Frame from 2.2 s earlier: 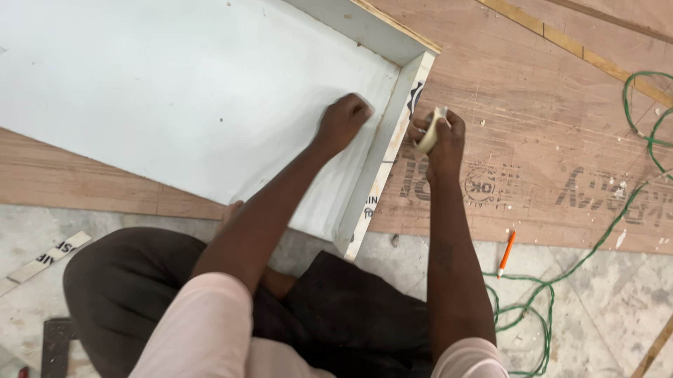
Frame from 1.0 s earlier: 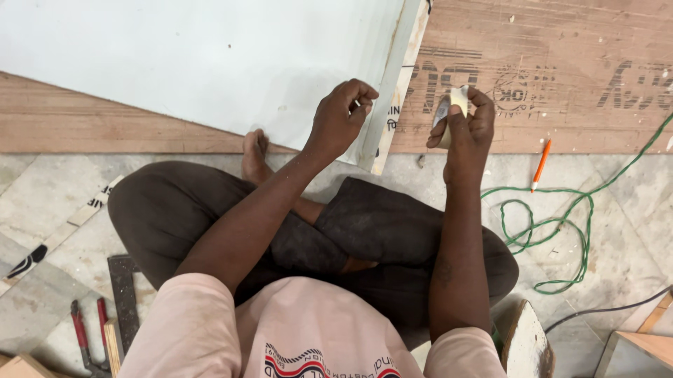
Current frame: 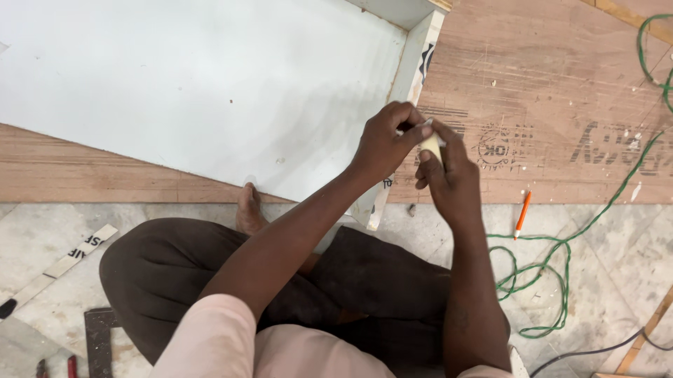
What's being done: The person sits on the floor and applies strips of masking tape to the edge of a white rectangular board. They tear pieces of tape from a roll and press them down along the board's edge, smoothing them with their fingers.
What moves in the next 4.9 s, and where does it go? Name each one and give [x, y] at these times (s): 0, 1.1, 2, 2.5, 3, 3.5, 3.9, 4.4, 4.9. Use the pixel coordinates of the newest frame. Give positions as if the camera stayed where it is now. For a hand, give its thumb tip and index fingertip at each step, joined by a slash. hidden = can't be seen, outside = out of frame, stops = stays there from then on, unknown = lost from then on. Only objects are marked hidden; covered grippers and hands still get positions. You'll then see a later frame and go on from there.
roll of cream masking tape: [430, 147] [442, 59] [437, 69] [434, 71] [435, 69] [433, 68] [423, 70] [414, 71] [413, 74]
left hand: [428, 130]/[417, 133] [409, 35]/[402, 47] [399, 39]/[394, 50] [398, 40]/[392, 51] [395, 40]/[390, 51] [393, 39]/[388, 50] [387, 44]/[381, 57] [386, 48]/[384, 60] [387, 47]/[378, 57]
right hand: [421, 150]/[431, 124] [436, 48]/[441, 40] [430, 52]/[429, 52] [429, 54]/[428, 53] [430, 52]/[428, 52] [428, 52]/[427, 52] [417, 53]/[416, 53] [406, 49]/[405, 54] [407, 56]/[405, 60]

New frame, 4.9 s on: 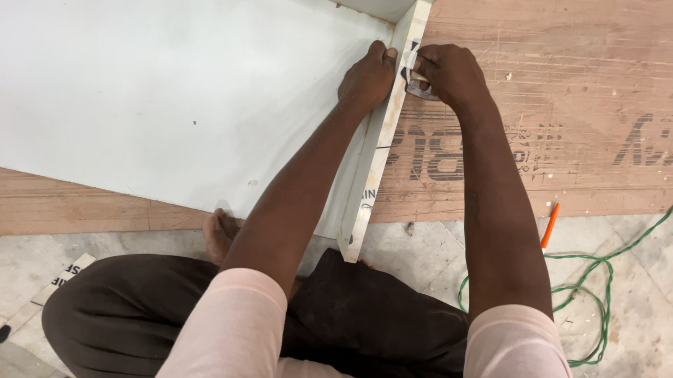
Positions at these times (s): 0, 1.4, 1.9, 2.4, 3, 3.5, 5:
roll of cream masking tape: [424, 83] [427, 90] [420, 100] [440, 96] [407, 105] [422, 193] [411, 206]
left hand: [393, 50]/[385, 59] [405, 55]/[393, 40] [400, 58]/[392, 39] [392, 30]/[384, 63] [373, 92]/[377, 79] [353, 202]/[359, 188] [370, 213]/[365, 210]
right hand: [416, 62]/[415, 65] [410, 62]/[406, 65] [417, 61]/[414, 68] [441, 82]/[461, 68] [410, 99]/[416, 80] [414, 194]/[444, 167] [399, 205]/[432, 179]

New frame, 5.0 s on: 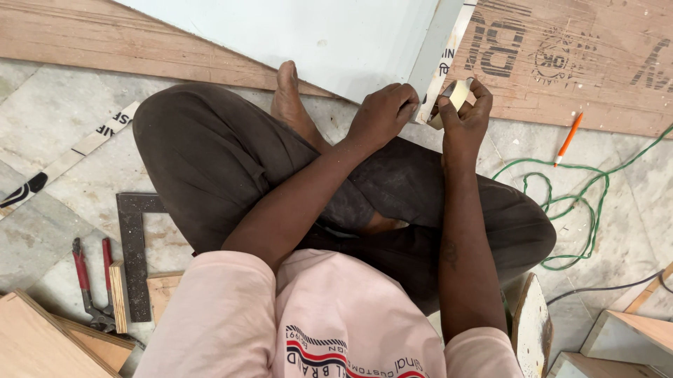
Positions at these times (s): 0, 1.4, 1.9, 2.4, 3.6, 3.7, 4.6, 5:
roll of cream masking tape: [450, 103] [442, 122] [445, 119] [445, 119] [466, 134] [454, 134] [429, 121] [426, 127]
left hand: [414, 106]/[411, 102] [413, 109]/[414, 104] [415, 113]/[412, 107] [417, 116]/[415, 110] [402, 92]/[398, 87] [401, 98]/[405, 90] [397, 109]/[403, 102] [404, 73]/[410, 68]
right hand: [443, 98]/[470, 79] [408, 122]/[464, 102] [416, 115]/[464, 105] [412, 116]/[461, 106] [437, 136]/[486, 123] [425, 135]/[480, 119] [397, 121]/[448, 106] [399, 126]/[445, 110]

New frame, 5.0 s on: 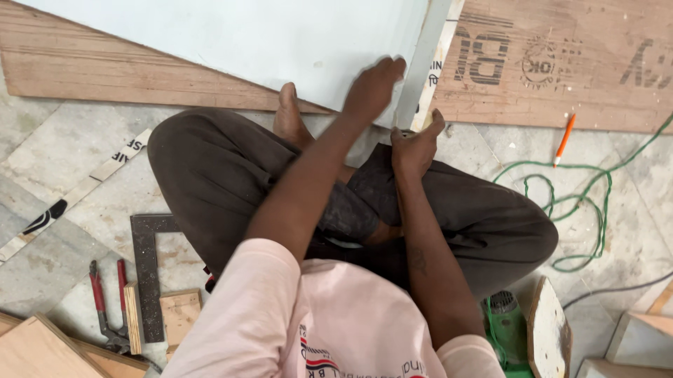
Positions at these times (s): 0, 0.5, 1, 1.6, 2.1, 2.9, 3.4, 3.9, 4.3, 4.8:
roll of cream masking tape: [421, 127] [418, 123] [489, 112] [493, 110] [512, 98] [548, 71] [553, 67] [542, 65] [537, 66] [532, 66]
left hand: [393, 77]/[398, 72] [385, 130]/[386, 127] [391, 106]/[379, 101] [382, 142]/[372, 141] [376, 145]/[368, 138] outside [421, 79]/[412, 57] [456, 4]/[446, 8] [437, 40]/[427, 49] [437, 24]/[430, 17]
right hand: [394, 129]/[438, 109] [400, 131]/[436, 110] [483, 112]/[513, 93] [502, 101]/[515, 88] [521, 94]/[531, 77] [548, 66]/[565, 45] [561, 58]/[573, 42] [550, 57]/[563, 43] [545, 56]/[558, 41] [543, 51]/[556, 40]

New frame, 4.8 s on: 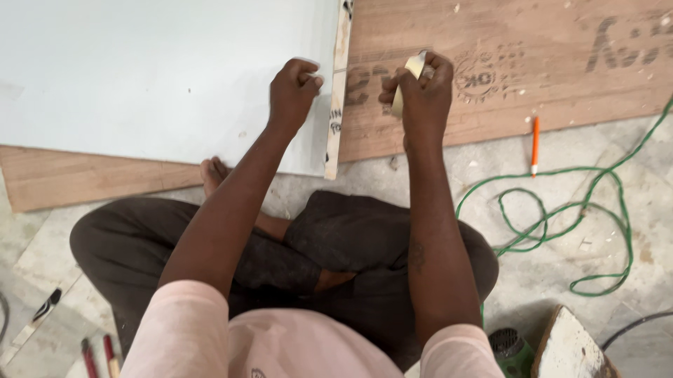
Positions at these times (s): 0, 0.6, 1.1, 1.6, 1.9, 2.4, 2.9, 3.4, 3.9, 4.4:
roll of cream masking tape: [408, 83] [399, 67] [394, 69] [392, 72] [393, 73] [392, 77] [392, 80] [366, 90] [365, 84] [368, 84]
left hand: [322, 75]/[316, 72] [345, 107]/[328, 97] [346, 108]/[327, 98] [346, 110]/[328, 100] [346, 113]/[328, 100] [346, 113]/[331, 101] [348, 113]/[334, 106] [338, 121]/[334, 92] [336, 113]/[333, 87] [333, 111]/[336, 87]
right hand: [404, 69]/[423, 52] [390, 66]/[404, 54] [386, 68]/[399, 53] [385, 72]/[398, 56] [385, 73]/[397, 59] [384, 78]/[396, 64] [382, 81]/[396, 64] [353, 102]/[374, 70] stops

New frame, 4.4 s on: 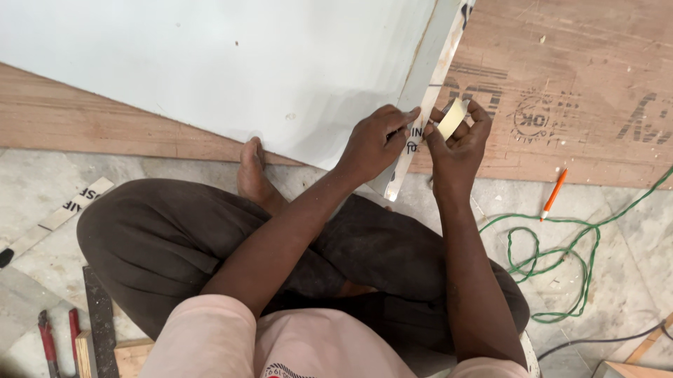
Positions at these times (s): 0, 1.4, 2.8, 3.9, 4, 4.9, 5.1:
roll of cream masking tape: [452, 120] [460, 104] [466, 110] [477, 63] [474, 61] [461, 68] [460, 67]
left hand: [404, 134]/[417, 108] [428, 109]/[435, 77] [417, 95]/[422, 71] [430, 27]/[419, 41] [426, 26]/[416, 41] [420, 26]/[410, 41] [418, 25]/[410, 40]
right hand: [428, 127]/[466, 102] [440, 115]/[476, 86] [476, 104]/[482, 86] [460, 53]/[466, 45] [457, 50]/[463, 41] [457, 50]/[454, 52] [455, 49]/[453, 51]

